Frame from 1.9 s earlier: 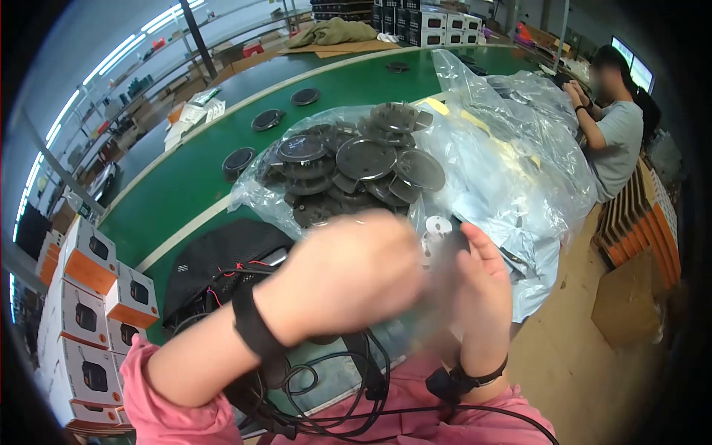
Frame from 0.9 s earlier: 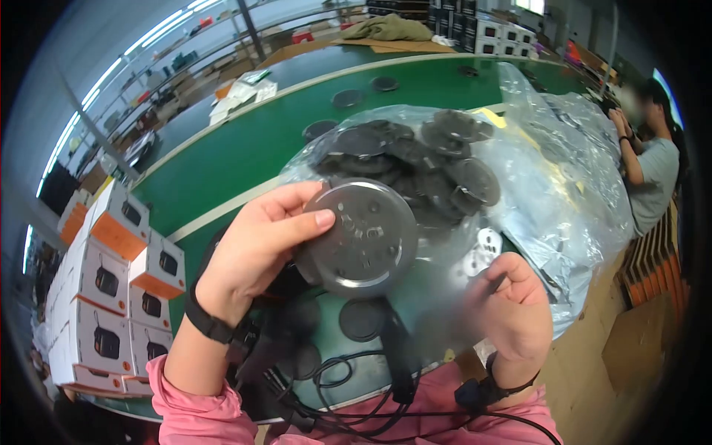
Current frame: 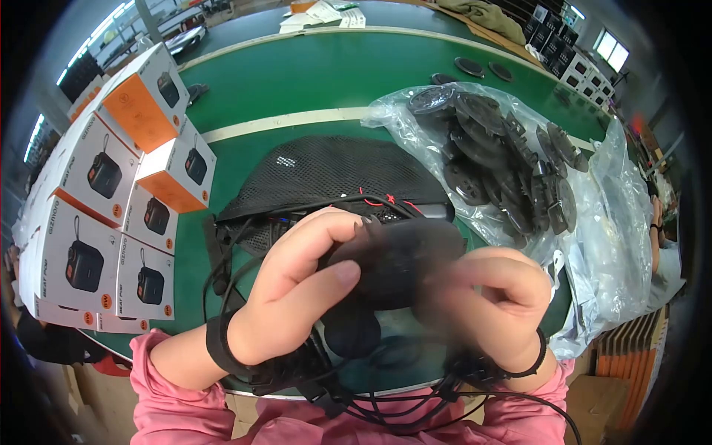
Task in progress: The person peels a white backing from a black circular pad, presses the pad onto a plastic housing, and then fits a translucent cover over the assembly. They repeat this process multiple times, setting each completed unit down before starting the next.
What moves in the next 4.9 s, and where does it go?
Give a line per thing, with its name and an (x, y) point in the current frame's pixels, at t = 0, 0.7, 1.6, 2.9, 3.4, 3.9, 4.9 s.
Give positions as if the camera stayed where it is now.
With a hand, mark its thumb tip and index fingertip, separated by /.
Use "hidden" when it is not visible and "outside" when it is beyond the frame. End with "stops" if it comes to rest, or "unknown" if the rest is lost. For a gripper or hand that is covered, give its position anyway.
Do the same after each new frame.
translucent dark round plastic housing: (395, 264) (373, 315) (377, 319) (373, 255) (273, 80) (437, 64) (437, 64)
black circular pad: hidden hidden hidden (379, 257) (274, 78) (437, 63) (437, 63)
black circular pad: hidden hidden hidden hidden (453, 307) (441, 303) (445, 223)
left hand: (349, 265)/(368, 237) (378, 337)/(394, 293) (377, 328)/(388, 301) (345, 224)/(377, 215) (258, 73)/(259, 83) (415, 174)/(419, 165) (420, 262)/(423, 243)
right hand: (440, 297)/(447, 271) (450, 327)/(444, 317) (448, 327)/(441, 310) (455, 236)/(453, 211) (482, 212)/(459, 204) (452, 293)/(456, 277) (446, 258)/(445, 246)

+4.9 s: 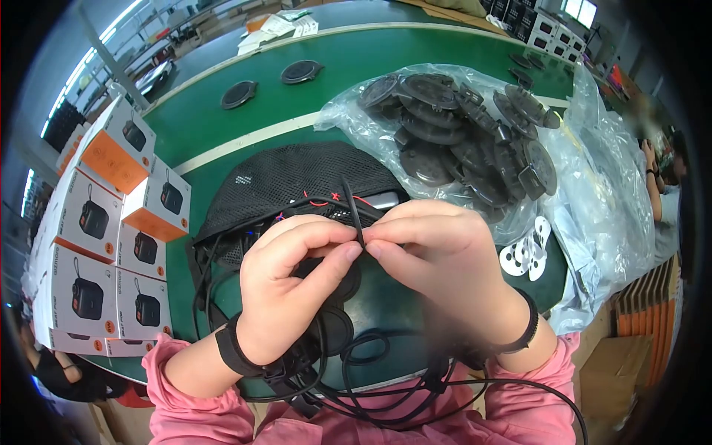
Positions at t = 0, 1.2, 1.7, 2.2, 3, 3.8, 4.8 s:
black circular pad: (353, 211) (369, 233) (399, 238) (507, 293) hidden (482, 318) hidden
white perforated backing paper: hidden (407, 231) (551, 238) (550, 236) (550, 236) hidden hidden
translucent dark round plastic housing: (428, 91) (428, 91) (428, 91) (428, 91) (432, 97) (314, 304) (316, 234)
left hand: (351, 253)/(348, 235) (340, 243)/(341, 227) (347, 240)/(351, 235) (442, 311)/(458, 296) (419, 96)/(398, 91) (302, 165)/(330, 178) (208, 186)/(263, 157)
right hand: (379, 246)/(373, 234) (432, 240)/(423, 234) (572, 246)/(569, 247) (543, 263)/(521, 247) (565, 302)/(566, 281) (488, 321)/(490, 280) (401, 291)/(390, 270)

